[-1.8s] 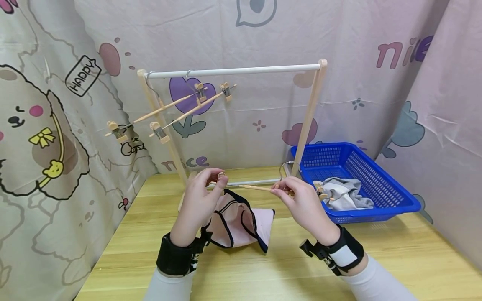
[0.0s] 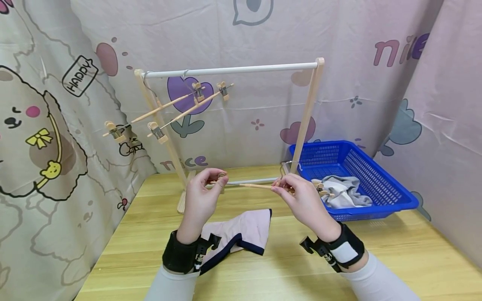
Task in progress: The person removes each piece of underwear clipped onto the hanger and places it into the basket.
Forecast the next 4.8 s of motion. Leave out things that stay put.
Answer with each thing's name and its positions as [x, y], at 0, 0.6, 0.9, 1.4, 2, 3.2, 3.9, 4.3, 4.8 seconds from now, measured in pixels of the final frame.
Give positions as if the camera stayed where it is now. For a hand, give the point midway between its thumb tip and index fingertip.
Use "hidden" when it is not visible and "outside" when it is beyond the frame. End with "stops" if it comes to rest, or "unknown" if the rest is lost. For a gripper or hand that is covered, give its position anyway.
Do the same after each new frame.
wooden clip hanger: [276, 188] [276, 187] [276, 187] [275, 185] [254, 167] [239, 157] [239, 158] [239, 158] [234, 152]
pink underwear with navy trim: [236, 234] [236, 234] [236, 234] [236, 234] [236, 234] [223, 238] [220, 243] [221, 249] [229, 244]
left hand: [229, 177] [229, 179] [228, 180] [228, 179] [204, 171] [188, 167] [188, 167] [187, 167] [182, 167]
right hand: [278, 191] [278, 190] [278, 189] [276, 186] [257, 198] [218, 235] [229, 239] [235, 239] [241, 231]

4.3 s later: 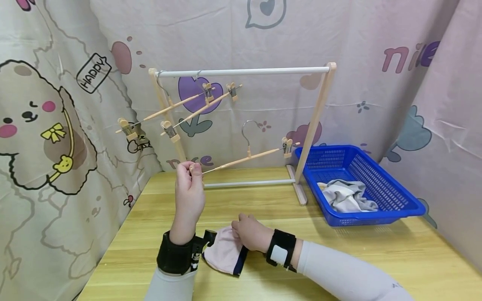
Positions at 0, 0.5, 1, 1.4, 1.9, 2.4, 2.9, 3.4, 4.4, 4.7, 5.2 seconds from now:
wooden clip hanger: [249, 158] [244, 152] [242, 151] [240, 150] [239, 148] [237, 148] [238, 147] [239, 147] [240, 146] [239, 142] [238, 133]
pink underwear with navy trim: [227, 248] [235, 243] [245, 211] [258, 191] [289, 172] [321, 157] [341, 155] [345, 162] [339, 181] [335, 184] [334, 186]
left hand: [199, 165] [193, 165] [192, 165] [190, 165] [187, 164] [185, 164] [186, 164] [186, 164] [188, 164] [187, 160] [187, 151]
right hand: [241, 239] [248, 231] [261, 205] [279, 186] [315, 169] [351, 156] [372, 154] [375, 161] [358, 183] [349, 190] [345, 194]

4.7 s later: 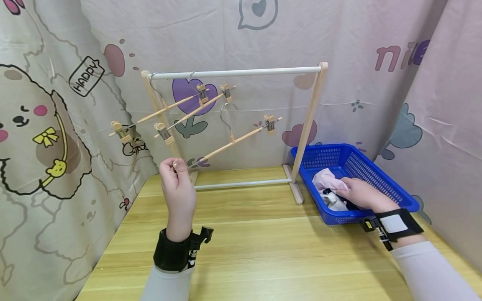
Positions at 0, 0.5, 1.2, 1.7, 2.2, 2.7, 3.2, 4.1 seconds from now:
wooden clip hanger: [233, 142] [232, 133] [227, 118] [227, 106] [229, 105] [227, 104] [226, 108] hidden
left hand: [181, 161] [181, 152] [174, 137] [176, 123] [183, 118] stops
right hand: [344, 188] [341, 193] [340, 190] [336, 182] [337, 181] [336, 182] [333, 185] unknown

